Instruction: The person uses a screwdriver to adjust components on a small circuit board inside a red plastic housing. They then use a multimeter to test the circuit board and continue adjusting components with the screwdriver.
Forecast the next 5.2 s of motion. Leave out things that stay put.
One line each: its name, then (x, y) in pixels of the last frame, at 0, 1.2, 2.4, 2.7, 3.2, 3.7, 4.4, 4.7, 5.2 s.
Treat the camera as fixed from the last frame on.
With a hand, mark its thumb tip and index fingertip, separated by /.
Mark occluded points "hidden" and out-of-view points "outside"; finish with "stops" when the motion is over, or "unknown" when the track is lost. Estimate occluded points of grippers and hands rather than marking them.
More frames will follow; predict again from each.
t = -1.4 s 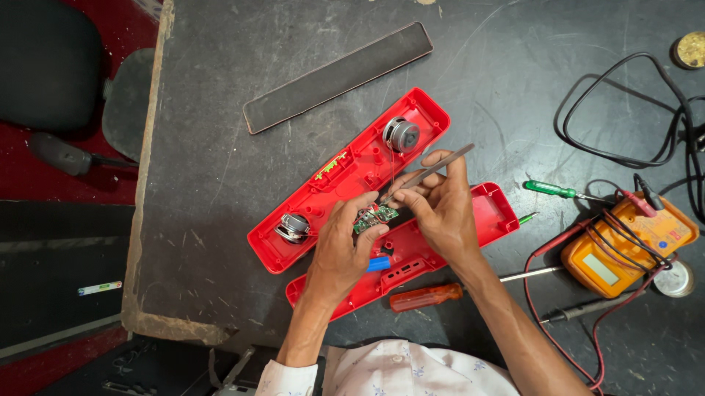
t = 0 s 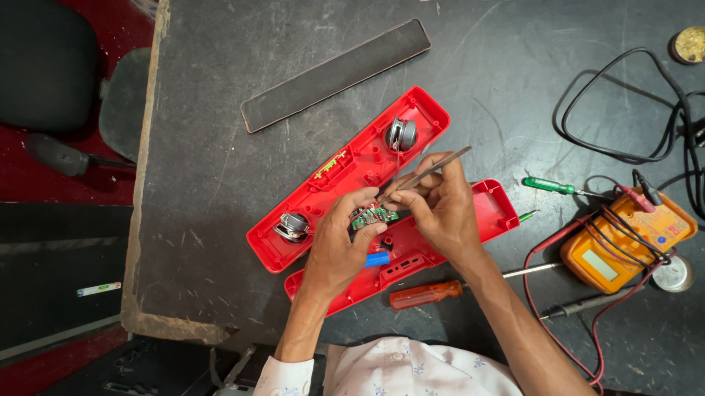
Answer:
small green circuit board: (372, 216) (377, 216) (376, 205) (360, 204) (357, 212) (336, 186) (321, 192) stops
metal tweezers: (427, 173) (429, 174) (461, 160) (468, 146) (431, 154) stops
blue cylindrical battery: (377, 260) (377, 260) (377, 260) (377, 260) (377, 260) (363, 276) (329, 320) (321, 333) (299, 369)
left hand: (381, 224)/(373, 190) (370, 202)/(368, 198) (354, 195)/(356, 197) (336, 199)/(344, 198) (328, 208)/(334, 197) (318, 187)/(317, 171) (364, 285)/(367, 263) (373, 268)/(381, 245) (396, 258)/(418, 227)
right hand: (403, 190)/(420, 171) (402, 191)/(420, 173) (430, 173)/(462, 133) (447, 176)/(487, 133) (388, 219)/(393, 213) (346, 259)/(355, 268) (378, 279)/(377, 271) (510, 266)/(528, 242) (647, 302)/(575, 229)

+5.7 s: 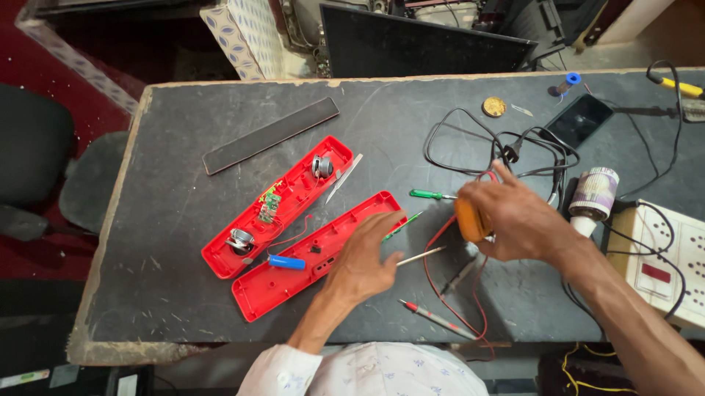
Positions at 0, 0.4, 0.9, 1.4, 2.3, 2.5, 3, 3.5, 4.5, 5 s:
orange digital multimeter: (476, 215) (452, 177) (459, 173) (479, 154) (405, 143) (397, 149) (366, 114) (300, 109) (370, 138) (373, 141)
left hand: (399, 256)/(402, 210) (456, 209)/(442, 160) (450, 226)/(442, 177) (414, 245)/(410, 195) (393, 137)/(394, 107) (400, 124)/(390, 124) (335, 78)/(345, 80) (278, 75)/(273, 70) (377, 89)/(361, 114) (380, 91)/(366, 117)
right hand: (480, 242)/(458, 194) (433, 195)/(462, 147) (448, 170)/(469, 140) (513, 130)/(499, 120) (415, 183)/(424, 141) (416, 196)/(432, 136) (404, 213)/(394, 203) (439, 215)/(427, 215) (371, 151)/(383, 138) (377, 151)/(384, 141)

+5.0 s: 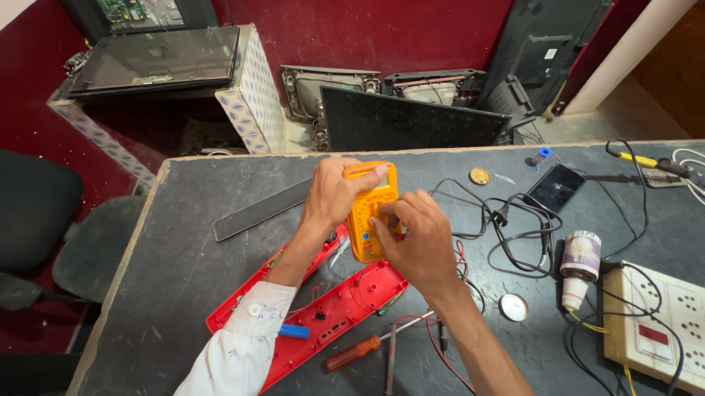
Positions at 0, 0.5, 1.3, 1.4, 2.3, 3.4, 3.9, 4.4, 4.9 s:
blue cylindrical battery: (294, 330) (294, 330) (294, 330) (294, 330) (294, 330) (294, 330) (294, 330) (297, 343) (277, 351)
orange digital multimeter: (372, 211) (372, 211) (373, 215) (376, 213) (466, 230) (393, 190) (389, 196) stops
grey test probe with black tip: (443, 333) (443, 333) (443, 333) (443, 333) (443, 333) (443, 333) (443, 333) (458, 319) (465, 305)
left hand: (381, 168)/(368, 187) (380, 168)/(371, 187) (386, 178)/(373, 191) (388, 177)/(374, 186) (432, 254)/(445, 225) (394, 180)/(390, 169) (380, 192)/(356, 169) (292, 333)/(298, 318) (281, 345)/(285, 327)
right hand: (376, 221)/(383, 212) (376, 221)/(382, 214) (377, 225)/(378, 214) (373, 229)/(394, 199) (472, 242)/(455, 228) (464, 250)/(471, 237) (464, 318)/(455, 309) (451, 309)/(455, 310) (470, 294)/(457, 301)

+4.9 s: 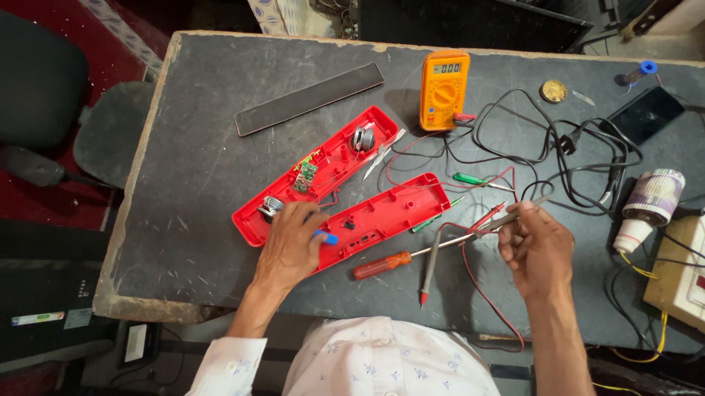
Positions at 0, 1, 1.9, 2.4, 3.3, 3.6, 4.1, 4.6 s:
grey test probe with red tip: (430, 267) (430, 267) (430, 267) (430, 267) (430, 267) (430, 267) (425, 267) (432, 241)
grey test probe with black tip: (512, 218) (441, 241) (441, 241) (443, 241) (449, 254) (452, 257) (439, 263) (455, 266)
left hand: (321, 236)/(325, 220) (361, 264)/(358, 264) (365, 269)/(365, 265) (275, 194)/(275, 194) (327, 215)/(316, 204) (327, 209)/(332, 198) (332, 237)/(305, 230) (349, 241)/(335, 228)
right hand: (530, 204)/(511, 210) (438, 251)/(446, 230) (438, 252)/(445, 234) (439, 248)/(445, 231) (444, 237)/(450, 221) (434, 244)/(437, 236) (421, 263)/(431, 263) (446, 228)/(441, 236)

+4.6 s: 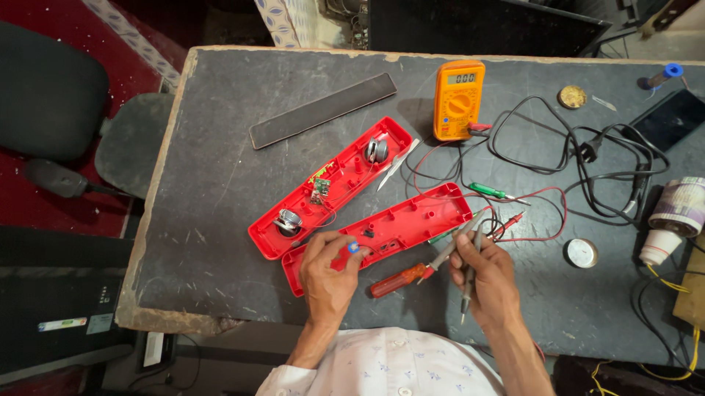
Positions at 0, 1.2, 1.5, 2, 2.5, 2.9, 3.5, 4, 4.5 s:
blue cylindrical battery: (352, 249) (391, 225) (415, 242) (410, 235) (417, 250) (427, 257) (420, 259) (419, 259) (405, 246)
grey test probe with red tip: (447, 251) (461, 224) (466, 221) (467, 217) (479, 200) (444, 188) (434, 184) (423, 181) (375, 173)
grey test probe with black tip: (470, 275) (478, 265) (482, 263) (474, 258) (490, 234) (464, 207) (454, 196) (441, 185) (470, 229)
left hand: (364, 251)/(350, 238) (388, 233)/(387, 212) (397, 247)/(406, 228) (400, 233)/(394, 221) (412, 256)/(412, 226) (399, 226)/(425, 229) (402, 223)/(425, 226) (402, 223)/(416, 241) (368, 209)/(384, 221)
right hand: (462, 237)/(456, 245) (486, 216)/(471, 227) (493, 211)/(475, 229) (486, 214)/(470, 217) (487, 195)/(479, 203) (445, 187)/(442, 197) (433, 184)/(436, 194) (419, 182)/(433, 192) (492, 178)/(469, 188)

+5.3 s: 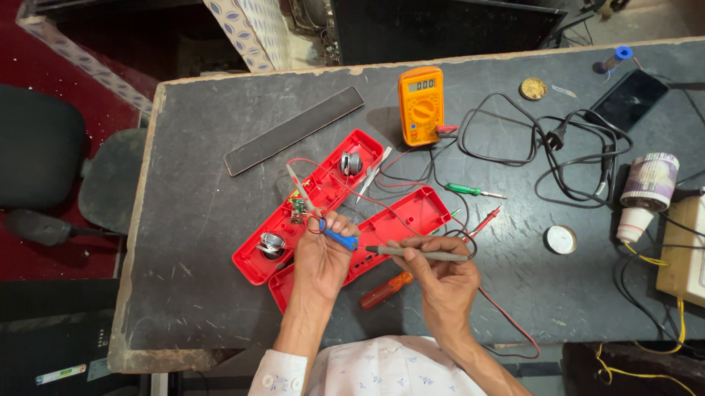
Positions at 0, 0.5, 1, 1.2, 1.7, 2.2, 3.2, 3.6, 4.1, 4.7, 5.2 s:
grey test probe with red tip: (301, 190) (298, 188) (291, 185) (289, 186) (287, 185) (283, 184) (284, 179) (284, 179) (286, 179) (291, 177) (293, 179)

